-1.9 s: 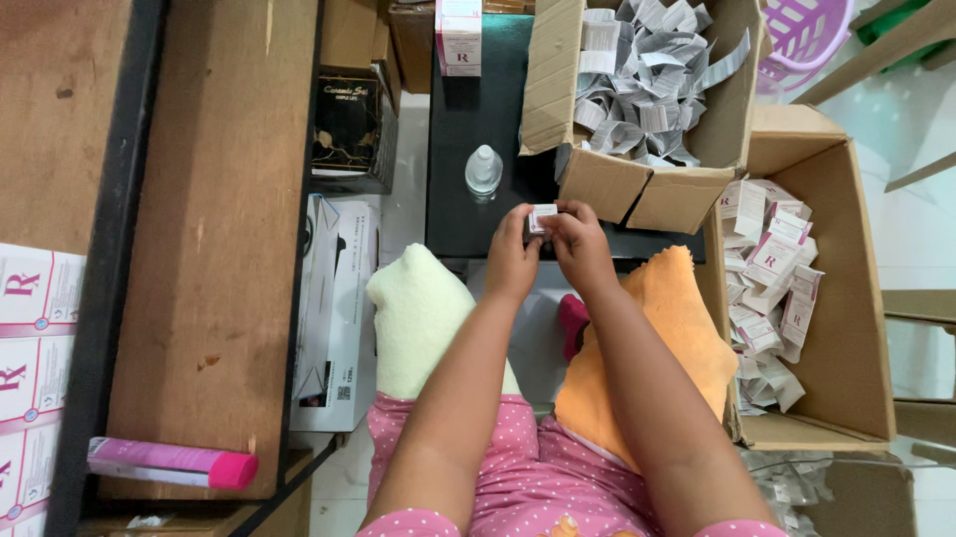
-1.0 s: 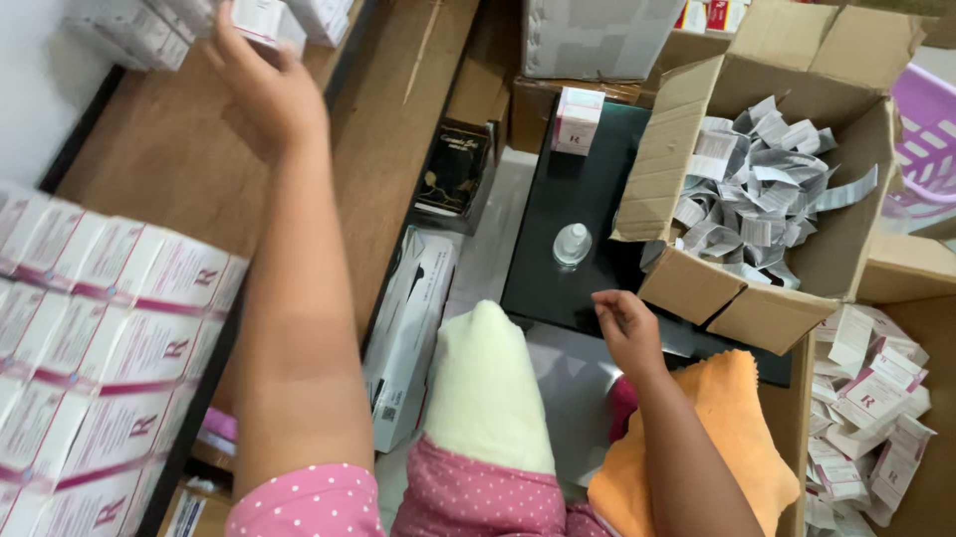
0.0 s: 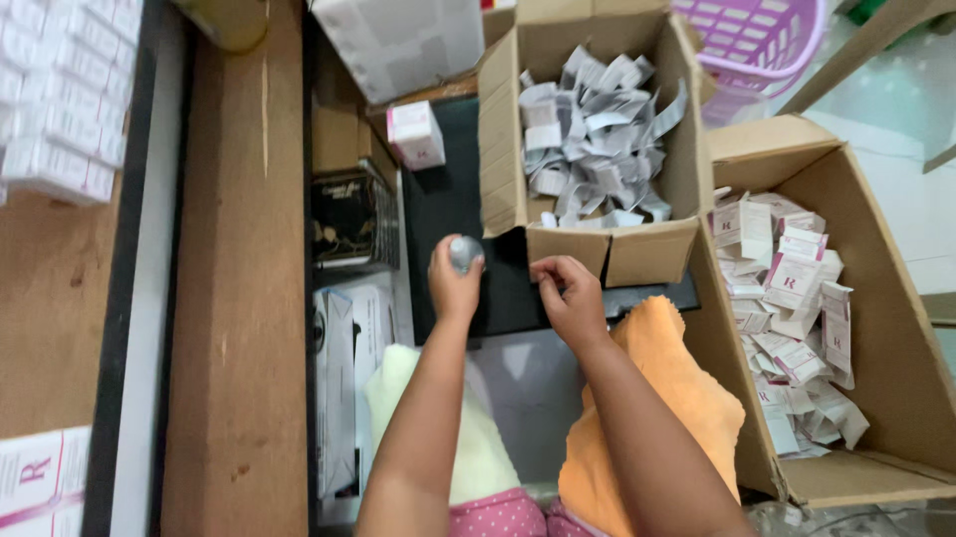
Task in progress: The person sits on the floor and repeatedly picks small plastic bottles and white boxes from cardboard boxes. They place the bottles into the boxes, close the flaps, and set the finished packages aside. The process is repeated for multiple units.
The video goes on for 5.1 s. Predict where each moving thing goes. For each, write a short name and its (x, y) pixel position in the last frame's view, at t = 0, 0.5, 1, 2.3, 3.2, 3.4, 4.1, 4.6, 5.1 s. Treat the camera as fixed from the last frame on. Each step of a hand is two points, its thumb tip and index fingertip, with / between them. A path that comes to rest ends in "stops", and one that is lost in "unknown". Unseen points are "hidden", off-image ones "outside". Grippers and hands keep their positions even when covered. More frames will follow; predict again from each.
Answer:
clear plastic bottle: (465, 254) (498, 245) hidden (490, 315) (508, 274) (509, 277) (518, 278) (518, 276) (507, 280)
folded paper leaflet: hidden hidden (617, 178) (519, 286) (495, 280) (494, 280) (507, 301) (509, 295) (502, 303)
left hand: (486, 261)/(461, 236) (612, 191)/(621, 164) (588, 172)/(582, 165) (489, 347)/(480, 307) (501, 305)/(471, 268) (506, 300)/(473, 275) (516, 310)/(477, 268) (513, 321)/(479, 268) (498, 308)/(475, 268)
right hand: (544, 271)/(540, 266) (566, 246)/(565, 238) (582, 232)/(588, 215) (532, 297)/(526, 263) (510, 299)/(519, 266) (507, 302)/(520, 266) (531, 283)/(517, 277) (495, 303)/(516, 265) (499, 307)/(521, 271)

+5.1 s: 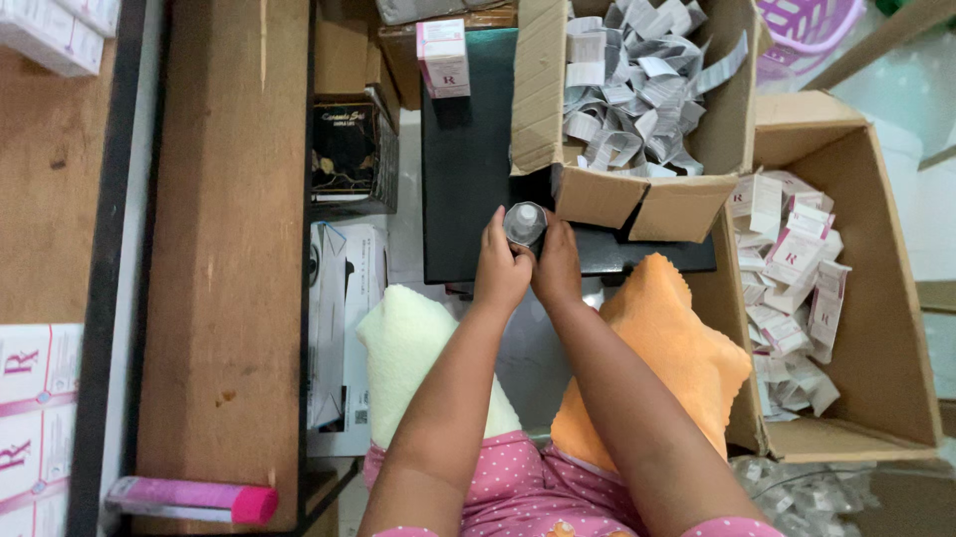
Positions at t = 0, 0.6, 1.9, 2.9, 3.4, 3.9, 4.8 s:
clear plastic bottle: (523, 225) (503, 221) (518, 221) stops
folded paper leaflet: (523, 243) (511, 218) (504, 236) stops
white and pink Rx carton: hidden hidden (928, 241) (523, 303) (529, 301) (495, 281) (511, 283)
left hand: (518, 249)/(497, 207) (531, 239)/(506, 205) (524, 234)/(477, 194) (517, 329)/(499, 272) (521, 350)/(495, 273) (516, 333)/(461, 266) (520, 332)/(476, 271)
right hand: (518, 248)/(542, 213) (554, 310)/(565, 258) (912, 273)/(928, 259) (538, 353)/(552, 303) (549, 349)/(558, 296) (557, 365)/(550, 303) (552, 327)/(553, 304)

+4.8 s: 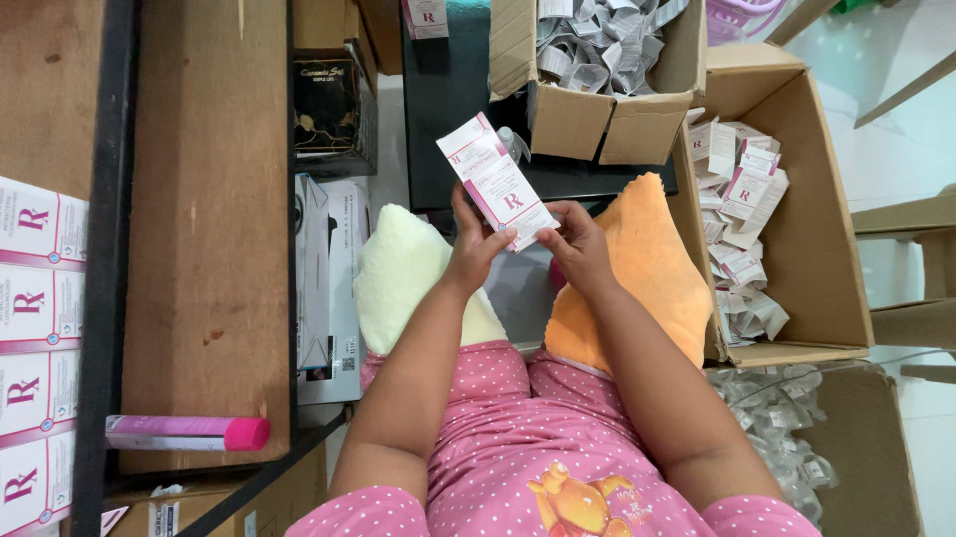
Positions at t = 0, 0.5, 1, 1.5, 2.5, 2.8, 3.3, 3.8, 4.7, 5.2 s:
clear plastic bottle: (509, 143) (509, 143) (509, 143) (509, 143) (502, 168) (508, 168) (465, 141) (450, 131) (442, 125) (452, 129)
folded paper leaflet: (494, 164) (494, 164) (494, 164) (494, 164) (489, 179) (497, 180) (451, 153) hidden hidden hidden
white and pink Rx carton: (500, 186) (516, 203) (536, 194) (564, 221) (398, 170) (423, 148) (424, 138) (426, 142) (416, 130) (423, 132)
left hand: (509, 232)/(466, 175) (508, 247)/(492, 184) (525, 237)/(498, 174) (540, 249)/(539, 216) (441, 180)/(364, 181) (455, 167)/(393, 153) (461, 167)/(422, 152) (452, 159)/(424, 149) (470, 167)/(415, 138) (462, 171)/(419, 139)
right hand: (539, 231)/(541, 211) (525, 270)/(545, 197) (544, 257)/(559, 187) (576, 224)/(563, 191) (469, 190)/(527, 141) (485, 174)/(514, 147) (428, 159)/(452, 109) (433, 151)/(445, 103) (429, 134)/(438, 96) (437, 150)/(454, 99)

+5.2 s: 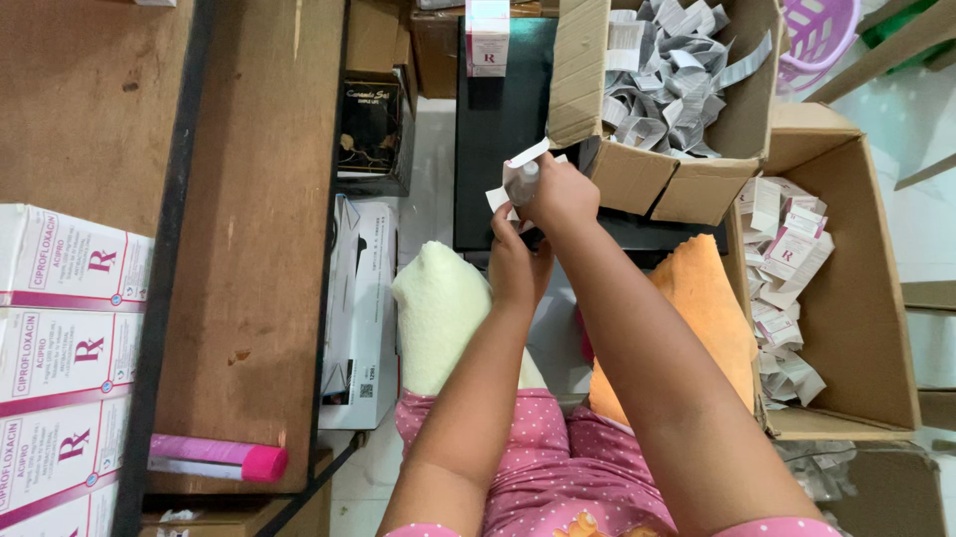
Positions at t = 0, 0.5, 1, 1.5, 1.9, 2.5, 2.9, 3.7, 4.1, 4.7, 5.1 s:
clear plastic bottle: (523, 182) (528, 193) (535, 198) (530, 216) hidden hidden hidden hidden hidden hidden hidden
white and pink Rx carton: (512, 195) (526, 191) (526, 195) (530, 213) (524, 223) (525, 220) (523, 226) (501, 155) (492, 70) (473, 81) (473, 81)
left hand: (549, 235)/(508, 202) (554, 230)/(510, 201) (550, 234)/(513, 201) (540, 243)/(518, 213) (542, 241)/(497, 204) (513, 239)/(492, 213) (507, 230)/(509, 219) (493, 226)/(465, 223) (496, 218)/(477, 213) (520, 222)/(518, 218) (621, 277)/(620, 268)
right hand: (520, 210)/(540, 160) (524, 214)/(538, 189) (521, 211)/(539, 189) (557, 213)/(566, 178) (536, 222)/(540, 189) (548, 236)/(539, 223) (544, 245)/(537, 232) (505, 177)/(512, 169) (496, 93)/(500, 73) (590, 272)/(585, 229) (792, 417)/(800, 401)

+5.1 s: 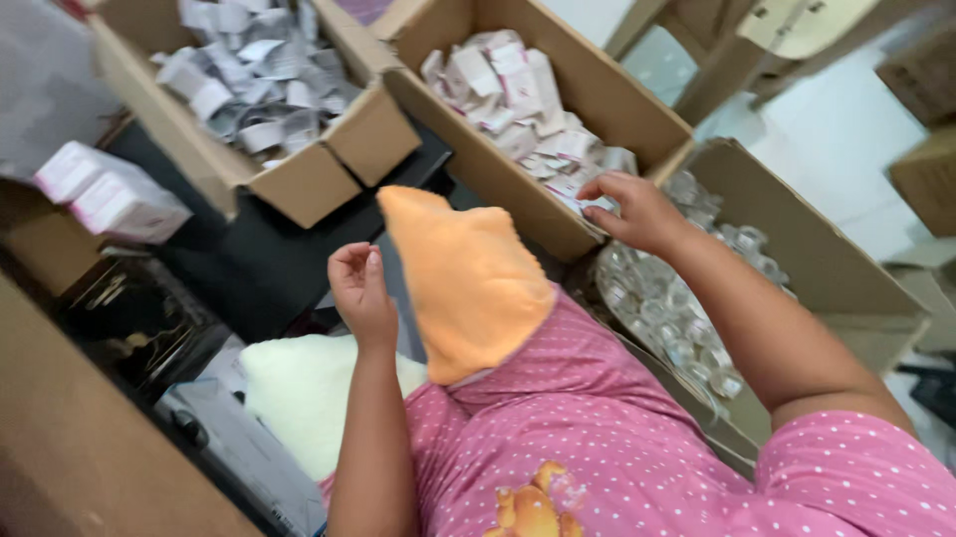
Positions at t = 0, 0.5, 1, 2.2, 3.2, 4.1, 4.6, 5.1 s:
clear plastic bottle: hidden hidden hidden hidden (566, 191) (565, 170) (215, 380) (240, 328)
white and pink Rx carton: hidden (575, 202) (575, 202) (575, 202) (573, 188) (606, 79) (276, 242) (299, 294)
left hand: (371, 253)/(364, 247) (646, 238)/(642, 226) (610, 245)/(604, 239) (628, 244)/(619, 241) (592, 195)/(563, 184) (592, 173)/(559, 155) (236, 360)/(197, 381) (274, 307)/(229, 324)
right hand: (591, 212)/(585, 196) (629, 277)/(630, 265) (615, 285)/(629, 266) (623, 249)/(622, 250) (599, 162)/(599, 161) (605, 126)/(624, 102) (325, 279)/(325, 254) (360, 348)/(326, 299)

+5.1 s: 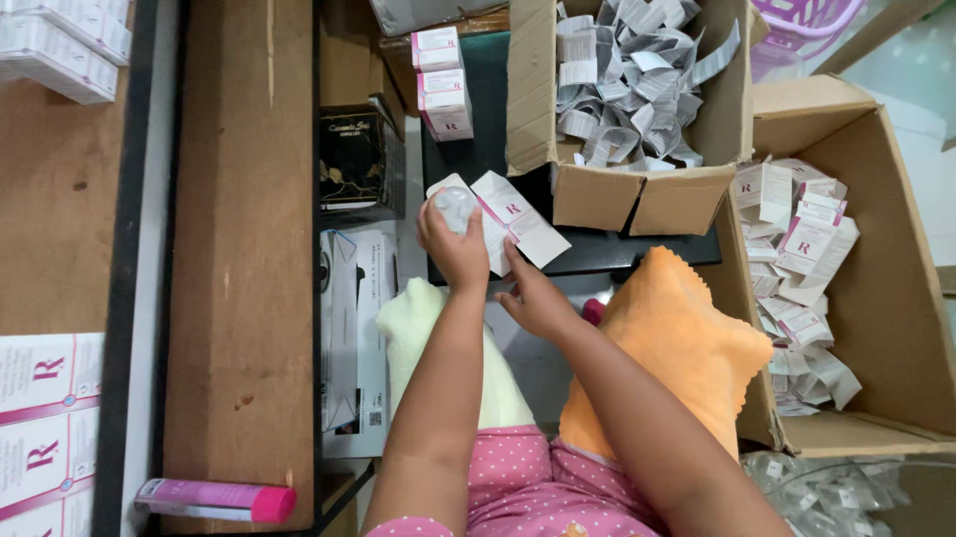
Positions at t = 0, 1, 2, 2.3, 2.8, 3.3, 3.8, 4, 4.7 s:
clear plastic bottle: (454, 209) (501, 212) (501, 212) (507, 209) (512, 204) (540, 221) (558, 208) (563, 206) (549, 213)
white and pink Rx carton: (502, 221) (510, 202) (510, 202) (510, 202) (510, 202) (510, 202) (488, 209) (474, 214) (453, 197)
folded paper leaflet: hidden hidden (597, 172) (648, 125) (606, 176) (589, 163) (595, 163) (607, 160) (623, 174)
left hand: (479, 214)/(444, 196) (490, 226)/(437, 190) (481, 224)/(431, 196) (496, 221)/(473, 185) (516, 211)/(502, 194) (538, 243)/(528, 199) (527, 276)/(520, 218) (519, 281)/(502, 220) (474, 216)/(419, 176)
right hand: (501, 301)/(513, 242) (568, 462)/(571, 456) (592, 163)/(602, 150) (653, 115)/(661, 108) (596, 224)/(579, 195) (543, 219)/(562, 180) (565, 214)/(575, 184) (559, 214)/(579, 180) (619, 197)/(612, 179)

